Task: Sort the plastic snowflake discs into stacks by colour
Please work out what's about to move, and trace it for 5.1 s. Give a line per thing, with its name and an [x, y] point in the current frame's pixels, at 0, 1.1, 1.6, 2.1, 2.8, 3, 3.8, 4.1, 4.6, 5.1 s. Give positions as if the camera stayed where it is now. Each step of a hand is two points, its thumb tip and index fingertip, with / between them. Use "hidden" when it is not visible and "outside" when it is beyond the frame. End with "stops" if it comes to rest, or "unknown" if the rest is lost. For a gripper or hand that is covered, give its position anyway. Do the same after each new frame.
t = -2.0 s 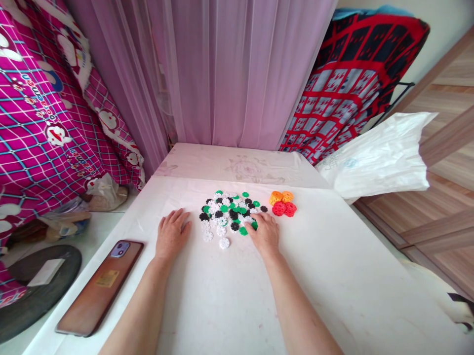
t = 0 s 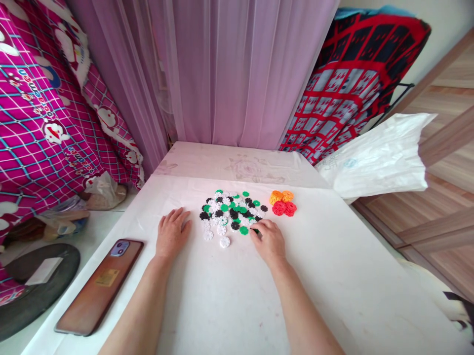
white snowflake disc: hidden [242, 228] [226, 240] [225, 240] [224, 241] [224, 241] hidden hidden hidden hidden
white snowflake disc: [221, 231] [221, 231] [221, 231] [221, 231] [221, 230] [237, 228] [226, 238] stops
right hand: [253, 229]/[250, 229] [241, 230]/[241, 225] [226, 243]/[226, 238] [225, 243]/[226, 238] [224, 230]/[224, 225] [234, 230]/[235, 227] [226, 245]/[222, 225] [226, 245]/[222, 226] stops

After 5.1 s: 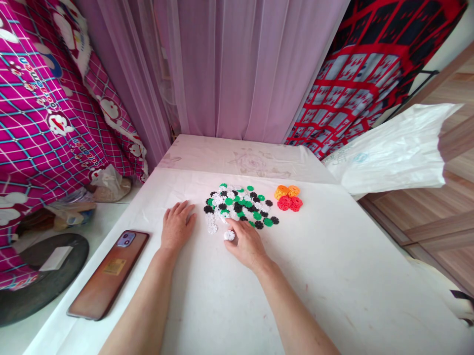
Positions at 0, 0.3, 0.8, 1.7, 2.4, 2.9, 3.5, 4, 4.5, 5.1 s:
white snowflake disc: hidden hidden hidden hidden [227, 219] [226, 218] [240, 221] [243, 224] [233, 232] [232, 233]
right hand: [230, 239]/[223, 222] [231, 238]/[224, 221] [230, 229]/[229, 219] [237, 233]/[232, 226] [232, 237]/[229, 230] [225, 220]/[228, 218] [241, 224]/[239, 221] [240, 229]/[241, 223] [235, 238]/[234, 232] [250, 225]/[249, 221]

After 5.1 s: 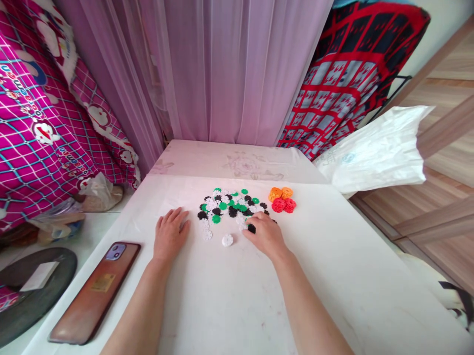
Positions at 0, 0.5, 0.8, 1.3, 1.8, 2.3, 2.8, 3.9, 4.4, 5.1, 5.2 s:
white snowflake disc: [241, 226] [240, 228] [229, 237] [228, 239] [228, 239] hidden hidden hidden hidden hidden hidden
white snowflake disc: hidden hidden hidden [240, 220] [241, 219] [237, 232] [229, 239] [227, 238] hidden hidden hidden
white snowflake disc: hidden hidden hidden hidden hidden hidden hidden [250, 219] [230, 237] stops
right hand: [245, 230]/[245, 226] [241, 235]/[241, 228] [232, 243]/[231, 235] [250, 224]/[247, 223] [239, 222]/[241, 222] [237, 236]/[237, 229] [230, 244]/[230, 238] [251, 221]/[253, 220] [230, 243]/[230, 238] [244, 247]/[235, 248] [242, 247]/[233, 248]

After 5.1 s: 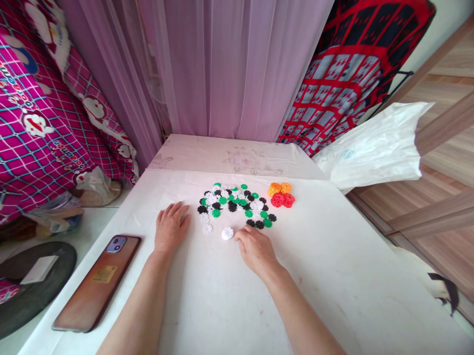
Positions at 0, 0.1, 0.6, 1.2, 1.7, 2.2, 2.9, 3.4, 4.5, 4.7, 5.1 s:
white snowflake disc: [256, 216] [256, 216] [256, 216] [257, 217] [257, 217] [259, 219] [230, 230] [227, 232] hidden hidden hidden
white snowflake disc: [207, 229] [207, 229] [207, 229] [207, 229] [207, 229] [207, 229] [207, 229] [207, 229] [213, 228] [217, 229] [219, 230]
right hand: [243, 240]/[235, 242] [241, 240]/[232, 242] [254, 221]/[251, 220] [256, 218]/[255, 213] [257, 220]/[255, 215] [257, 219]/[257, 217] [231, 235]/[228, 223] [245, 229]/[242, 227] [251, 233]/[247, 233] stops

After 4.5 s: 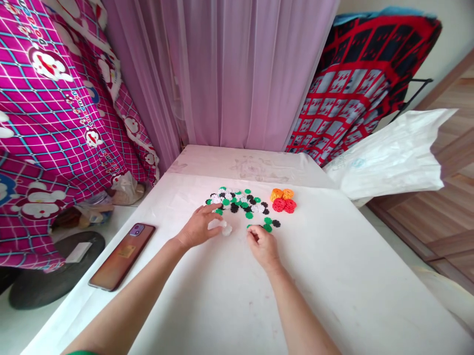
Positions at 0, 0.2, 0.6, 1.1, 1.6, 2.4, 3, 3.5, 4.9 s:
white snowflake disc: [215, 224] [218, 225] [219, 226] [226, 228] [226, 229] [226, 229] [226, 229] [226, 229] hidden
white snowflake disc: hidden hidden hidden hidden hidden hidden hidden [261, 209] [231, 229]
left hand: [220, 227]/[222, 222] [223, 229]/[225, 223] [225, 231]/[227, 225] [229, 236]/[232, 228] [195, 218]/[197, 210] [188, 217]/[190, 209] [187, 217]/[190, 209] [195, 217]/[190, 206] [206, 211]/[207, 202]
right hand: [250, 233]/[246, 234] [249, 233]/[246, 233] [249, 233]/[245, 233] [249, 234]/[245, 234] [228, 232]/[235, 221] [224, 233]/[229, 227] [242, 221]/[243, 219] [263, 213]/[258, 204] [230, 232]/[225, 215]

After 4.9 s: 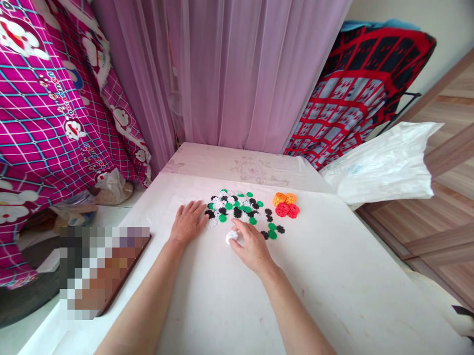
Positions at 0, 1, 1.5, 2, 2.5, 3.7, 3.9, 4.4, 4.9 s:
white snowflake disc: hidden [257, 217] [235, 235] [232, 236] [231, 237] hidden hidden hidden hidden
white snowflake disc: hidden hidden hidden hidden [263, 218] [234, 234] stops
right hand: [234, 239]/[228, 221] [258, 219]/[257, 213] [234, 237]/[231, 231] [232, 238]/[229, 230] [268, 221]/[265, 217] [240, 239]/[234, 231] [239, 240]/[233, 232] [227, 221]/[220, 221] [215, 223]/[210, 222]

